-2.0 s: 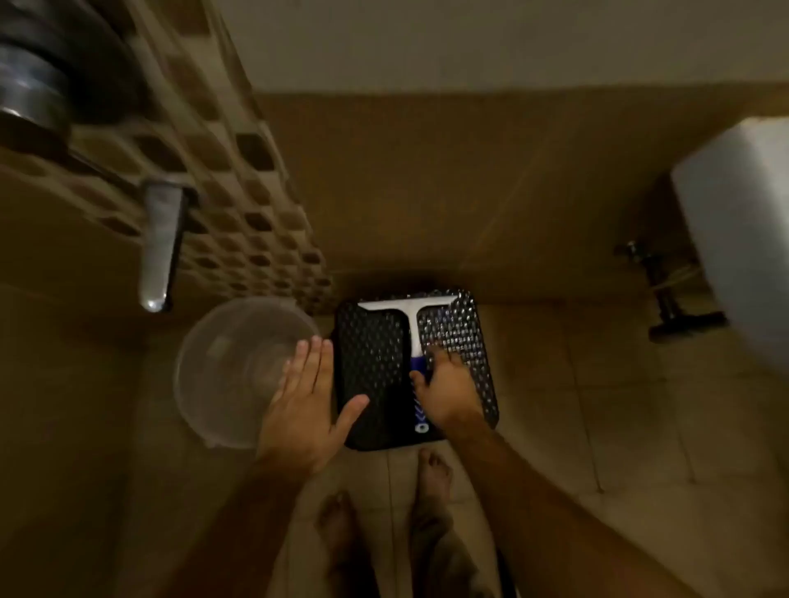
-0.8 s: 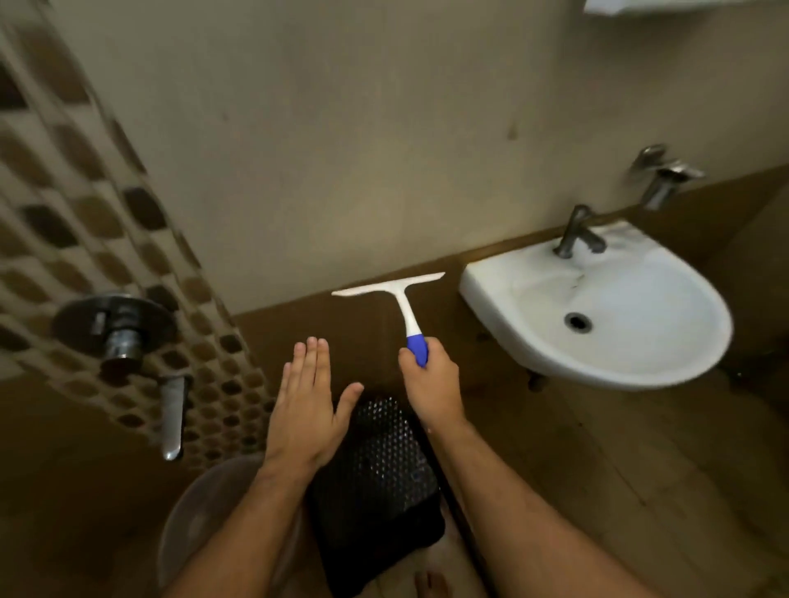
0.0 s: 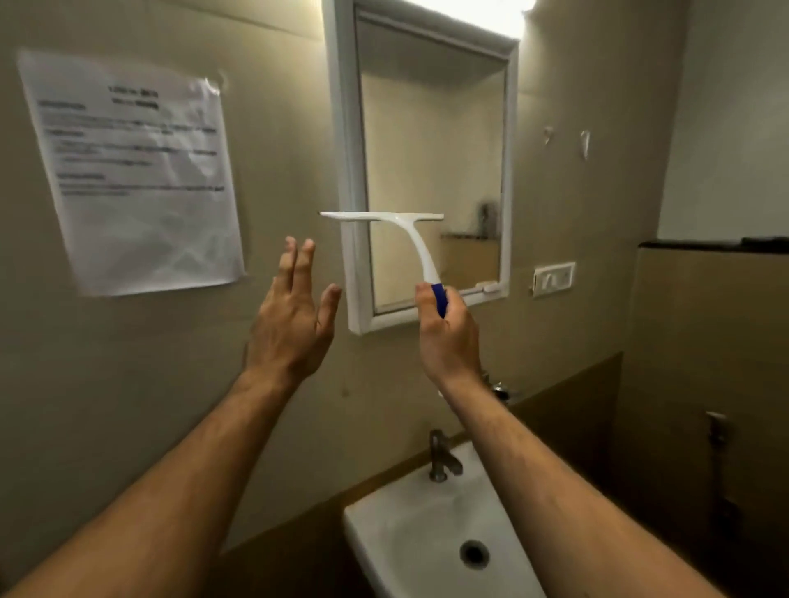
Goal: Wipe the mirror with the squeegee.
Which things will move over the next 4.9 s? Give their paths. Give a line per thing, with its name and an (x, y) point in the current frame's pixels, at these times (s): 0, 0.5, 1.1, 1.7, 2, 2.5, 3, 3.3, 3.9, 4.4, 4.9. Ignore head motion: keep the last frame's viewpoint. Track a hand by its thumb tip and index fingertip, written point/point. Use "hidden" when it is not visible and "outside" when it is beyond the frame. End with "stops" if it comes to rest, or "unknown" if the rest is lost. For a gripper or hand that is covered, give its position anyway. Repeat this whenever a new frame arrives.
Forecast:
white squeegee with blue handle: (430, 269) (462, 160) (442, 85) (435, 131) (439, 110) (442, 127) (449, 94) (442, 111) (443, 110) (444, 150) (440, 154)
left hand: (336, 282)/(309, 237) (357, 126)/(340, 83) (359, 85)/(336, 61) (339, 89)/(341, 100) (337, 102)/(344, 124) (338, 123)/(346, 145) (337, 57)/(333, 76) (334, 69)/(335, 84) (334, 75)/(334, 88) (337, 99)/(343, 116) (339, 119)/(343, 136)
right hand: (422, 281)/(415, 303) (470, 168)/(452, 178) (448, 91)/(428, 102) (438, 137)/(423, 153) (440, 121)/(427, 134) (442, 139)/(429, 153) (451, 104)/(437, 120) (442, 122)/(428, 135) (442, 122)/(430, 135) (445, 159)/(432, 173) (444, 160)/(424, 175)

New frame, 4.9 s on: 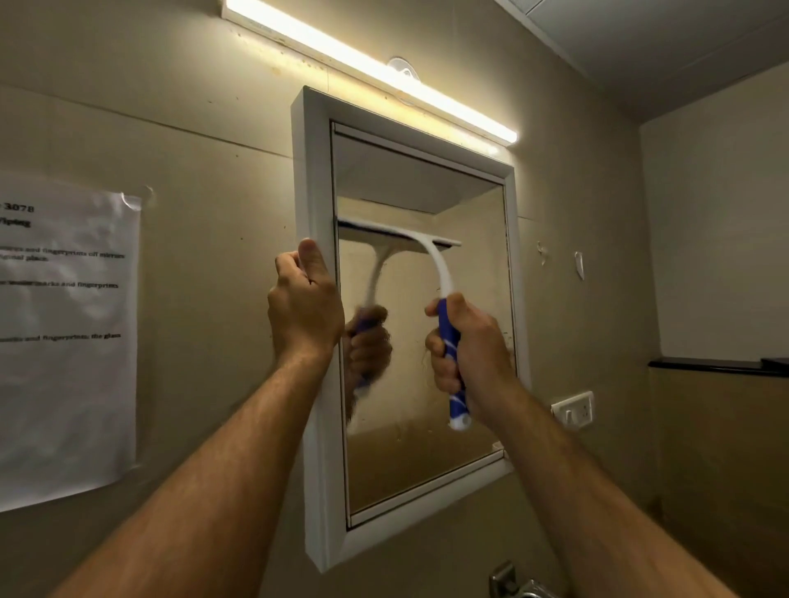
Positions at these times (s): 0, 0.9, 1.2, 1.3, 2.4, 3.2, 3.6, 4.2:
white squeegee with blue handle: (445, 285) (454, 339) (446, 319) (451, 348) (440, 240) (442, 232) (440, 209) (432, 219)
left hand: (304, 240)/(311, 261) (302, 244)/(310, 262) (302, 245)/(310, 263) (302, 244)/(312, 263) (301, 254)/(311, 271) (308, 179)/(306, 204) stops
right hand: (452, 294)/(424, 312) (465, 350)/(441, 389) (459, 331)/(435, 371) (463, 358)/(439, 399) (449, 250)/(421, 286) (452, 242)/(427, 276) (451, 221)/(428, 253) (439, 228)/(414, 262)

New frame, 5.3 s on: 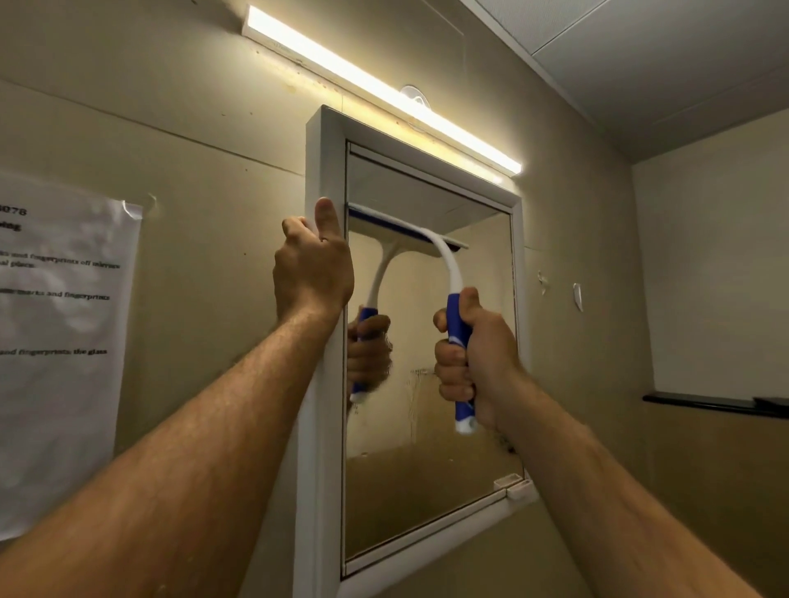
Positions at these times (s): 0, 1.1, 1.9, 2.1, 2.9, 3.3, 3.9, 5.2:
white squeegee with blue handle: (455, 281) (455, 257) (466, 335) (474, 315) (480, 367) (475, 365) (471, 409) (476, 407)
left hand: (320, 199)/(316, 223) (323, 197)/(324, 223) (321, 201)/(325, 222) (323, 208)/(316, 222) (325, 232)/(328, 252) (325, 295)/(335, 312) (319, 327)/(332, 348) (321, 328)/(343, 354)
right hand: (467, 291)/(441, 330) (461, 285)/(436, 293) (481, 386)/(478, 345) (491, 365)/(478, 322) (488, 416)/(496, 364) (470, 402)/(487, 346) (472, 436)/(481, 387) (478, 417)/(477, 377)

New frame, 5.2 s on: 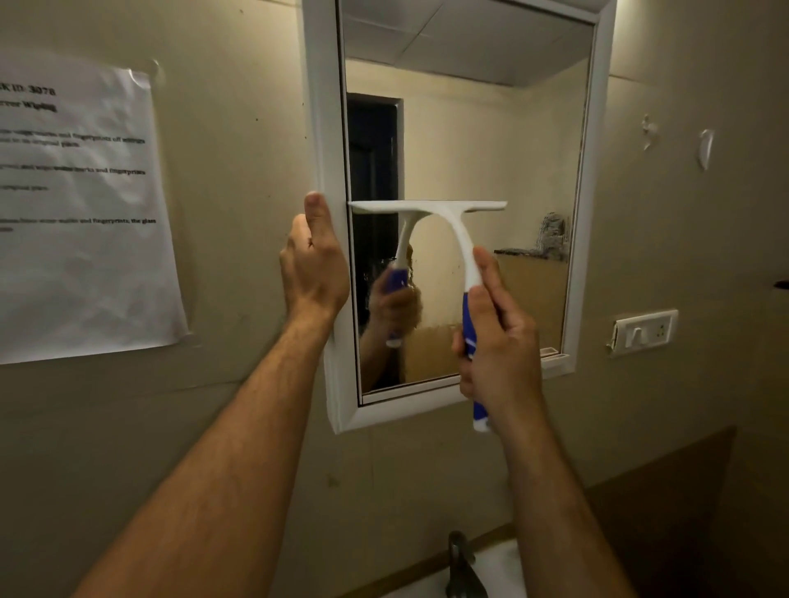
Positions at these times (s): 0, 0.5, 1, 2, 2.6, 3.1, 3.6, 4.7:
white squeegee with blue handle: (472, 274) (468, 311) (466, 331) (469, 377) (475, 369) (470, 377) (471, 394) (480, 389)
left hand: (314, 193)/(337, 219) (309, 198)/(313, 195) (306, 203)/(309, 197) stops
right hand: (474, 284)/(476, 242) (471, 326)/(471, 286) (469, 352)/(470, 311) (472, 403)/(471, 357) (477, 392)/(478, 350) (476, 414)/(472, 368) (474, 421)/(473, 379) (484, 417)/(488, 375)

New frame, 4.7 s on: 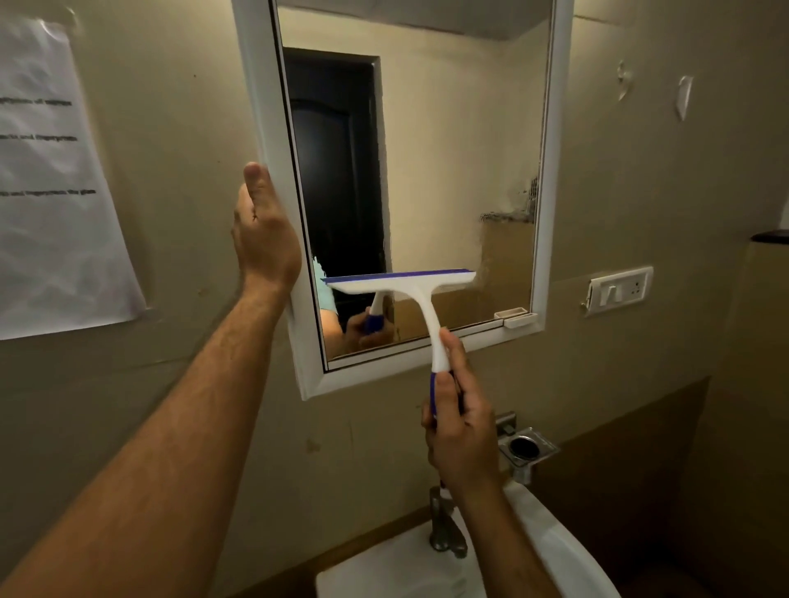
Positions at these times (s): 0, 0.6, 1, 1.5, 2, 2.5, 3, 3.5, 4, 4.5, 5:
white squeegee with blue handle: (438, 349) (424, 355) (424, 336) (422, 300) (425, 292) (424, 238) (415, 176) (407, 47) outside outside (410, 1)
right hand: (442, 376)/(444, 335) (429, 382)/(428, 344) (427, 364)/(429, 321) (425, 327)/(425, 285) (428, 319)/(427, 275) (427, 260)/(427, 211) (419, 197)/(421, 147) (414, 62)/(415, 7) outside outside (412, 19)/outside

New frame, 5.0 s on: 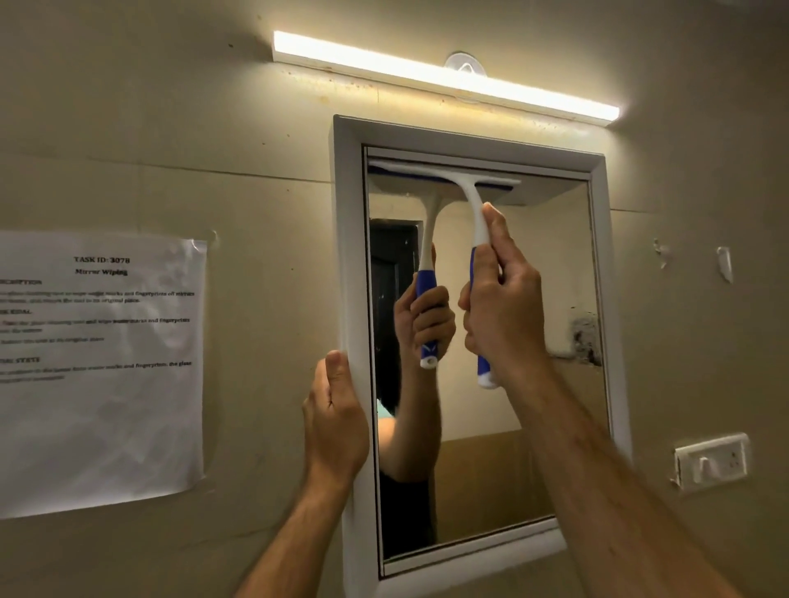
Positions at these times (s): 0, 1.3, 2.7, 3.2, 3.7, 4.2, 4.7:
white squeegee with blue handle: (481, 232) (504, 344) (495, 433) (501, 486) (505, 522) (520, 545) (530, 530)
right hand: (484, 245)/(490, 204) (510, 360)/(503, 310) (495, 460)/(492, 415) (503, 517)/(500, 471) (509, 552)/(503, 505) (526, 577)/(520, 531) (534, 561)/(528, 513)

